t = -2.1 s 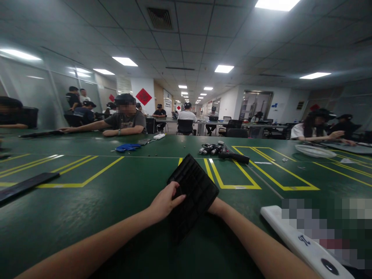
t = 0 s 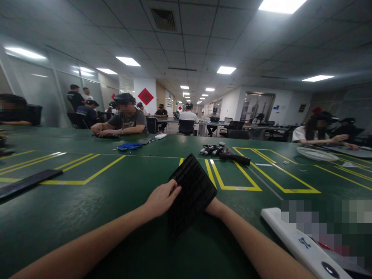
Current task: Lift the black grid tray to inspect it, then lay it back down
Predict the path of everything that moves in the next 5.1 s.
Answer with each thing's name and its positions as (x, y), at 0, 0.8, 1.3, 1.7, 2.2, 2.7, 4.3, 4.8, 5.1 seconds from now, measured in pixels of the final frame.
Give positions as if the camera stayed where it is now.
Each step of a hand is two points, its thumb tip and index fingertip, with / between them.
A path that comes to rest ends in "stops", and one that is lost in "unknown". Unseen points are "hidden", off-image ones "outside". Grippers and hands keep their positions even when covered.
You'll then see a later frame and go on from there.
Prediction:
black grid tray: (191, 193) (192, 192) (192, 192) (192, 193) (145, 184) (102, 175) (104, 176) (106, 174) (135, 175)
left hand: (181, 187)/(177, 193) (182, 188)/(178, 195) (175, 182)/(174, 184) (183, 197)/(180, 189) unknown
right hand: (191, 196)/(184, 191) (191, 197)/(185, 184) (191, 197)/(184, 184) (189, 199)/(183, 186) (225, 177)/(224, 171) (224, 176)/(227, 167) (227, 180)/(229, 176) (227, 181)/(229, 176) (230, 180)/(232, 176)

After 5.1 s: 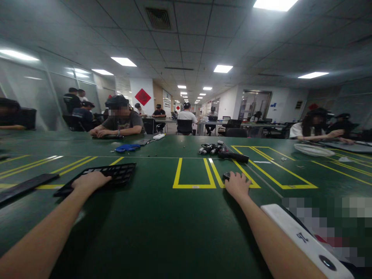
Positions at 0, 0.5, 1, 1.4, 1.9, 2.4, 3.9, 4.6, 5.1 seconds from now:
black grid tray: (132, 177) (182, 177) (192, 195) (190, 194) (191, 193) (191, 193) (189, 193) (188, 193) (189, 189)
right hand: (228, 179)/(230, 174) (195, 187)/(192, 177) (190, 200)/(183, 184) (188, 197)/(183, 183) (189, 197)/(182, 184) (190, 198)/(184, 182) (189, 197)/(182, 187) (189, 201)/(183, 186) (195, 197)/(191, 187)

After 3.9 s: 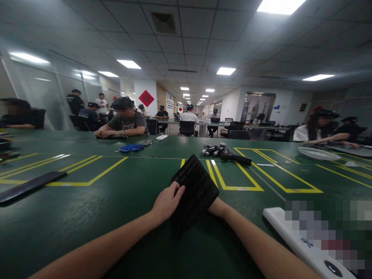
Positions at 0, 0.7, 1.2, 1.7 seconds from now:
black grid tray: (194, 193) (193, 193) (193, 188) (125, 186)
left hand: (183, 187)/(180, 195) (172, 188)/(173, 190) (180, 192)/(176, 186) (131, 183)/(124, 182)
right hand: (193, 197)/(187, 187) (193, 201)/(187, 186) (198, 198)/(194, 188) (230, 187)/(230, 181)

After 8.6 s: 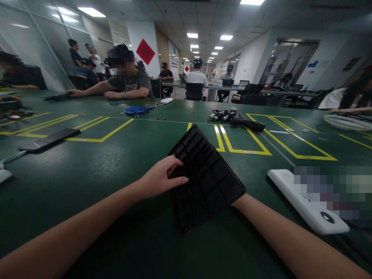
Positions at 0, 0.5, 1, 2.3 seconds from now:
black grid tray: (203, 178) (175, 143) (120, 143) (120, 142)
small black plastic part: hidden (212, 155) (241, 153) (240, 153)
left hand: (185, 183)/(183, 169) (165, 149)/(158, 148) (132, 140)/(119, 148) (182, 165)/(181, 163)

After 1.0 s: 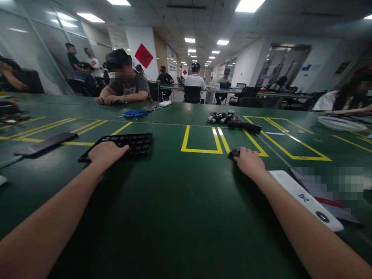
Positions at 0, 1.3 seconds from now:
left hand: (131, 143)/(117, 151) (180, 168)/(179, 165)

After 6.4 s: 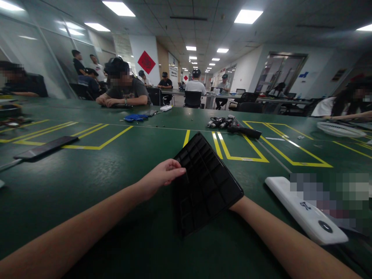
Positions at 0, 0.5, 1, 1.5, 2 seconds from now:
black grid tray: (203, 184) (173, 147) (112, 150) stops
small black plastic part: hidden (214, 155) (235, 159) (239, 162) (239, 162)
left hand: (184, 173)/(180, 170) (164, 153)/(156, 151) (124, 148)/(112, 153) (173, 167)/(174, 169) (188, 183)/(188, 178)

